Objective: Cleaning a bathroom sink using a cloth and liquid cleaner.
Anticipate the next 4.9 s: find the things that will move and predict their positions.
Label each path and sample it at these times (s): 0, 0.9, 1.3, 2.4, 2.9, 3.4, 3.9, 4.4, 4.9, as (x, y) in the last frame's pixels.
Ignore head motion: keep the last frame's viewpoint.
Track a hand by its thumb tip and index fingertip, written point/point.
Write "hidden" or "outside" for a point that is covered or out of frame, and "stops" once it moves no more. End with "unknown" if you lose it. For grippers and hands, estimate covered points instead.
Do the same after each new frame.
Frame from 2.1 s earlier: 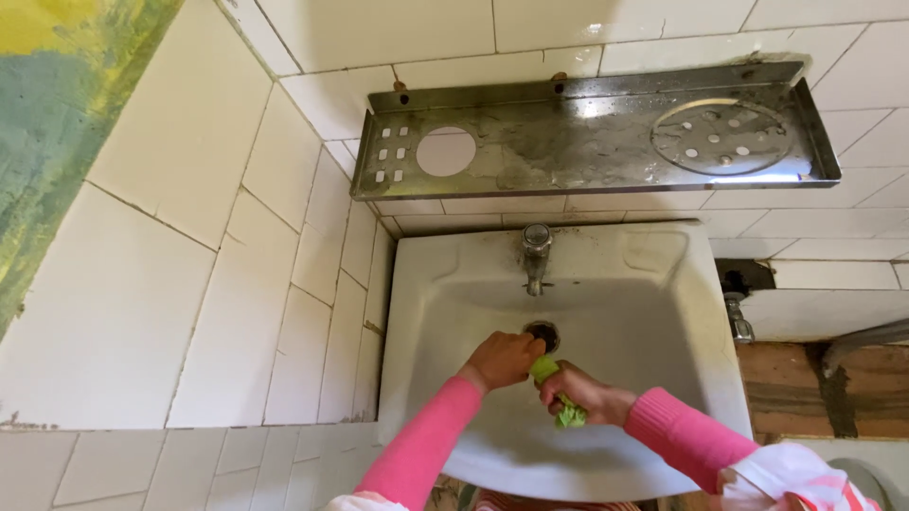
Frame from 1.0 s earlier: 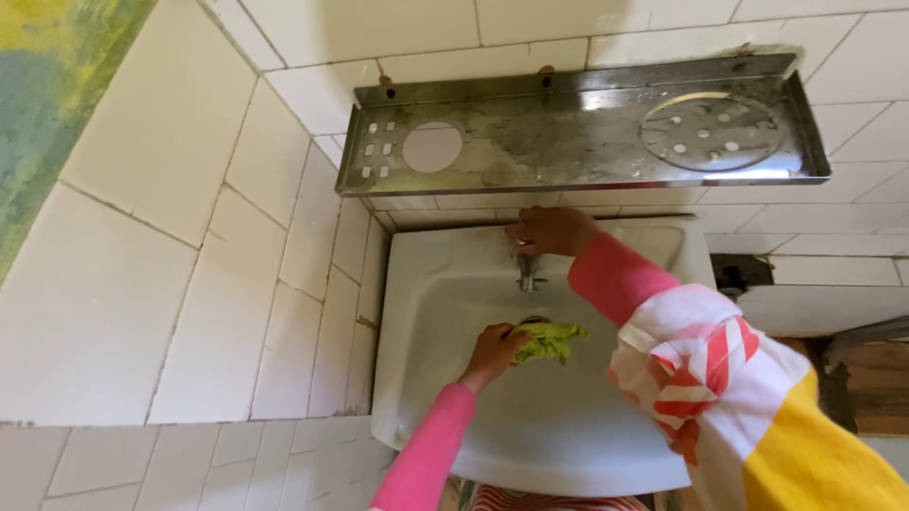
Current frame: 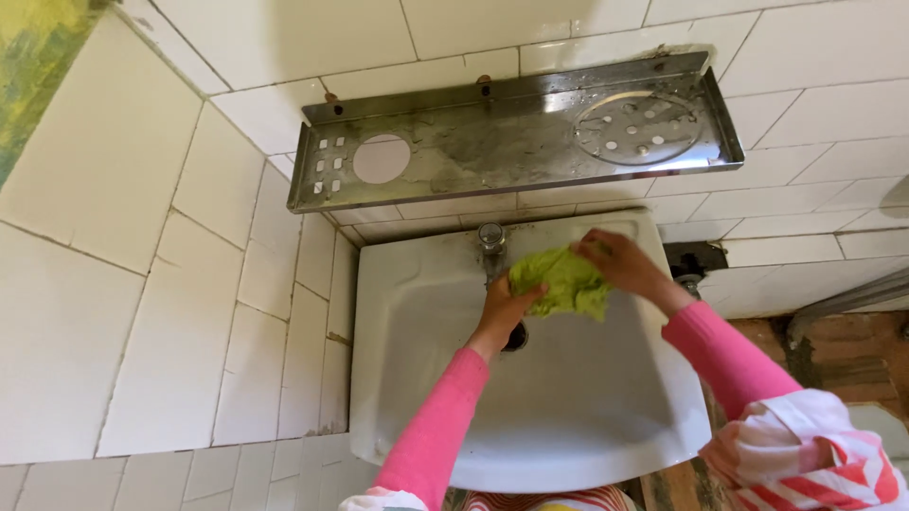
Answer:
green cloth: (560, 282) (603, 226) (613, 222) (670, 316) (682, 334) (664, 327) (503, 419) (457, 396) (595, 403)
left hand: (544, 286)/(538, 273) (537, 310)/(530, 268) (529, 320)/(526, 271) (566, 294)/(564, 253) (557, 298)/(570, 253) (532, 323)/(544, 279) (451, 383)/(454, 349) (421, 400)/(427, 377) (403, 404)/(409, 376)
right hand: (576, 249)/(582, 248) (581, 240)/(614, 217) (591, 241)/(614, 207) (643, 349)/(652, 310) (652, 374)/(656, 331) (637, 354)/(645, 326) (469, 439)/(484, 407) (442, 412)/(460, 398) (571, 409)/(600, 417)

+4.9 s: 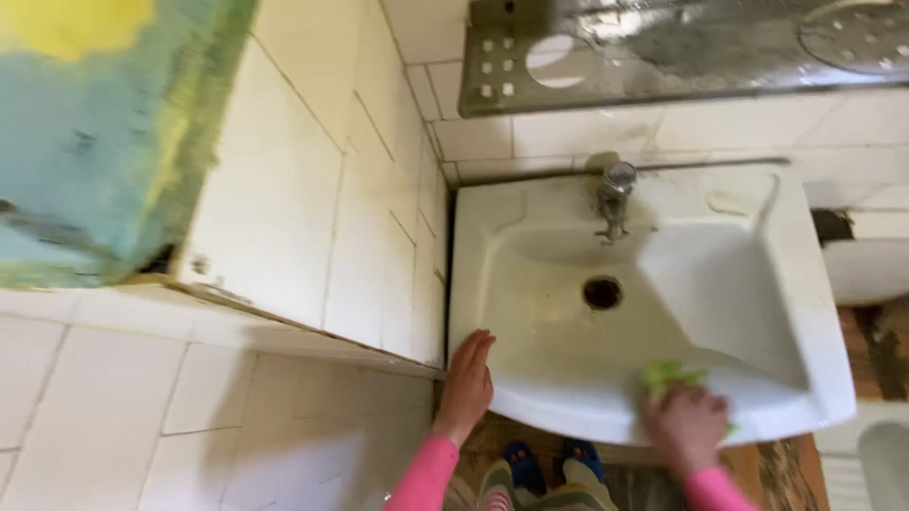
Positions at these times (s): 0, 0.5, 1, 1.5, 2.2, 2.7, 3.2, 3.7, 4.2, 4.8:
green cloth: (676, 386) (469, 261) (481, 234) (682, 266) (678, 249) (561, 291) (528, 292) (503, 283) (574, 364) (579, 337)
left hand: (482, 365)/(490, 337) (473, 359)/(456, 332) (478, 341)/(466, 314) (480, 340)/(470, 305) (478, 337)/(465, 303) (481, 340)/(469, 306) (469, 341)/(474, 309) stops
right hand: (650, 389)/(678, 401) (471, 286)/(451, 260) (499, 250)/(475, 240) (675, 290)/(675, 261) (530, 286)/(542, 266) (565, 304)/(559, 300) (520, 318)/(526, 292) (488, 304)/(504, 273) (562, 390)/(565, 363) (544, 342)/(563, 322)

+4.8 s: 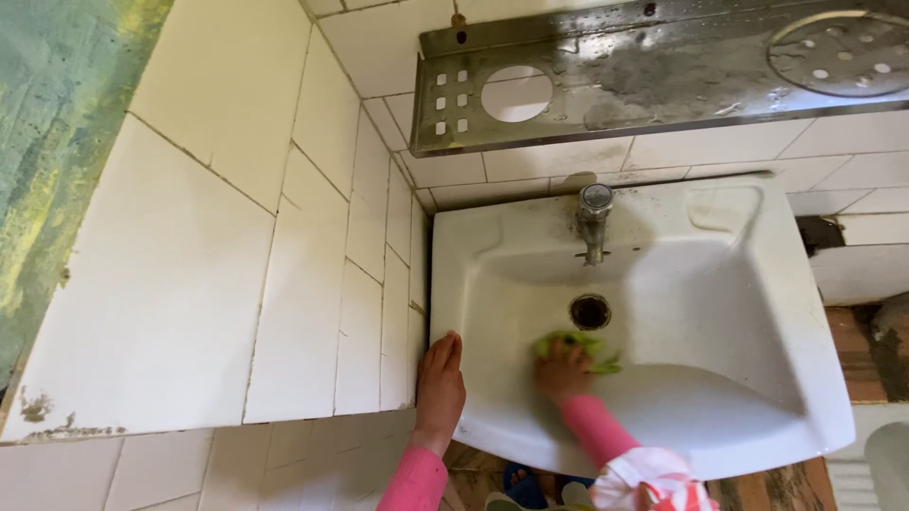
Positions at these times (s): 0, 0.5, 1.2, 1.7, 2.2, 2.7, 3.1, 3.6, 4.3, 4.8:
green cloth: (575, 352) (587, 304) (640, 359) (743, 355) (550, 446) (545, 467) (541, 483) (771, 468) (782, 191) (649, 291)
left hand: (451, 370)/(456, 337) (446, 366)/(454, 335) (447, 368)/(456, 334) (441, 371)/(454, 338) (437, 365)/(448, 333) (439, 372)/(445, 340) (435, 375)/(445, 342) (441, 373)/(444, 340) (571, 364)/(559, 336) (646, 309)/(639, 309)
right hand: (539, 359)/(558, 337) (590, 320)/(594, 311) (633, 385)/(629, 373) (726, 401)/(712, 382) (558, 481)/(533, 452) (647, 485)/(598, 441) (595, 469)/(564, 446) (828, 431)/(795, 418) (759, 199)/(767, 190) (687, 264)/(661, 253)

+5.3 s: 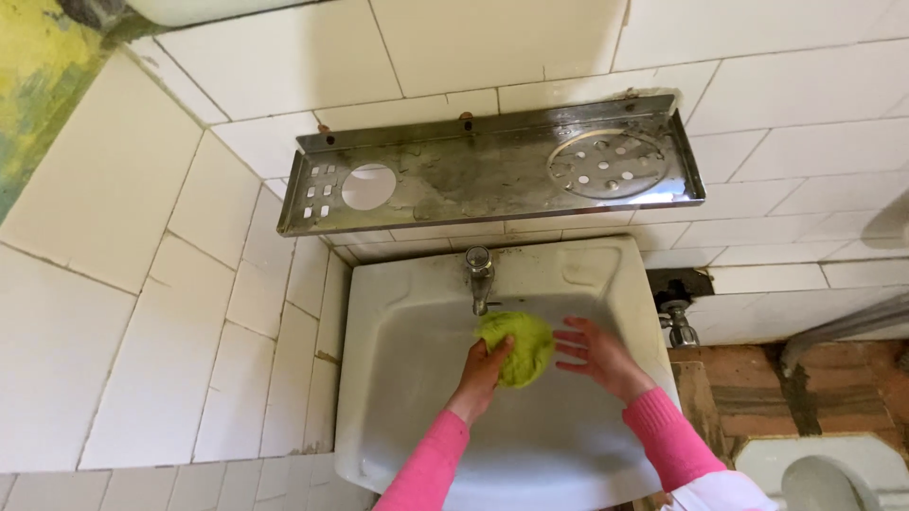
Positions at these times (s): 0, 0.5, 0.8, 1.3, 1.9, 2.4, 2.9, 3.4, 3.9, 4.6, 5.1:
green cloth: (517, 348) (554, 359) (617, 352) outside outside outside outside hidden hidden hidden hidden
clear spray bottle: hidden hidden hidden outside outside outside outside (559, 361) (571, 343) (576, 331) (591, 335)
left hand: (508, 340)/(515, 335) (535, 349)/(541, 342) (600, 373)/(601, 336) outside outside outside outside (586, 380)/(558, 344) (583, 350)/(570, 332) (591, 335)/(577, 319) (609, 343)/(597, 327)
right hand: (581, 322)/(563, 320) (581, 345)/(572, 332) (656, 348)/(647, 312) outside outside unknown

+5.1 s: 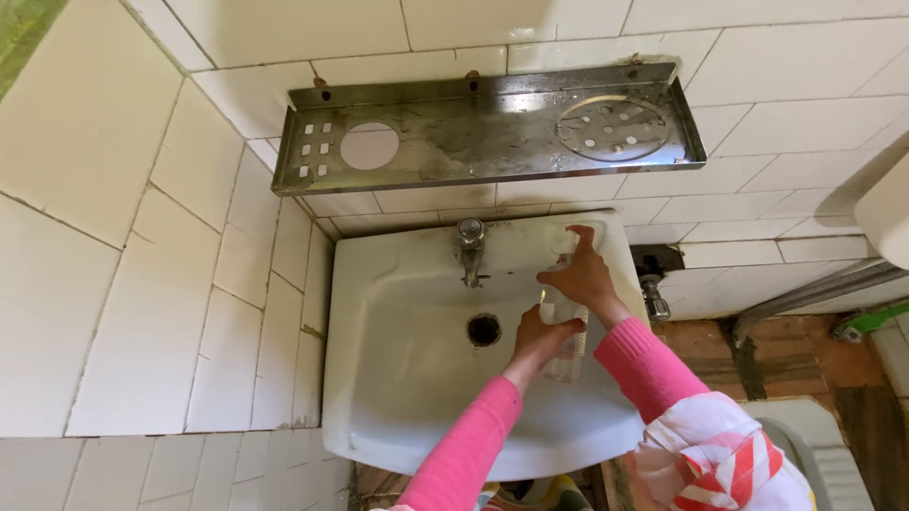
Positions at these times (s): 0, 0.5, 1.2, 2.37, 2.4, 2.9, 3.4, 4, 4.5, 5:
clear spray bottle: (564, 318) (594, 319) (623, 333) (613, 430) (613, 434) (654, 499) outside outside outside outside
left hand: (583, 325)/(570, 309) (615, 325)/(602, 308) (646, 344)/(628, 324) (630, 459)/(616, 431) (631, 464)/(618, 435) outside/(667, 504) outside outside outside outside
right hand: (543, 279)/(572, 229) (571, 276)/(607, 228) (607, 287)/(652, 245) (609, 379)/(669, 346) (610, 383)/(671, 349) (644, 456)/(695, 406) (629, 502)/(677, 449) outside/(566, 482) outside/(446, 468) (352, 505)/(365, 434)

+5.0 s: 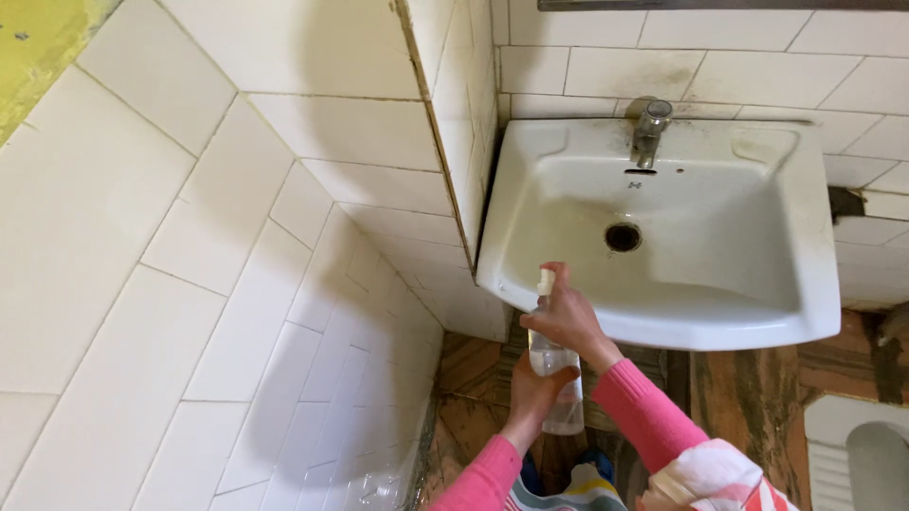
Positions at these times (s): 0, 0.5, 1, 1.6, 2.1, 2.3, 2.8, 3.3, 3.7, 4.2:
clear spray bottle: (555, 362) (564, 298) (592, 240) (608, 199) (616, 208) (615, 253) (614, 296) (664, 336) (709, 352) (751, 355)
left hand: (574, 369)/(561, 349) (585, 305)/(566, 290) (613, 245)/(594, 238) (630, 201)/(611, 194) (637, 213)/(624, 206) (637, 257)/(623, 254) (639, 293)/(622, 286) (687, 331)/(677, 321) (732, 355)/(728, 351) (770, 353)/(766, 358)
right hand: (527, 319)/(549, 266) (537, 259)/(558, 211) (563, 202)/(586, 156) (582, 165)/(612, 125) (593, 171)/(624, 133) (586, 218)/(609, 177) (581, 264)/(597, 224) (627, 296)/(645, 256) (677, 300)/(715, 267) (728, 299)/(781, 272)

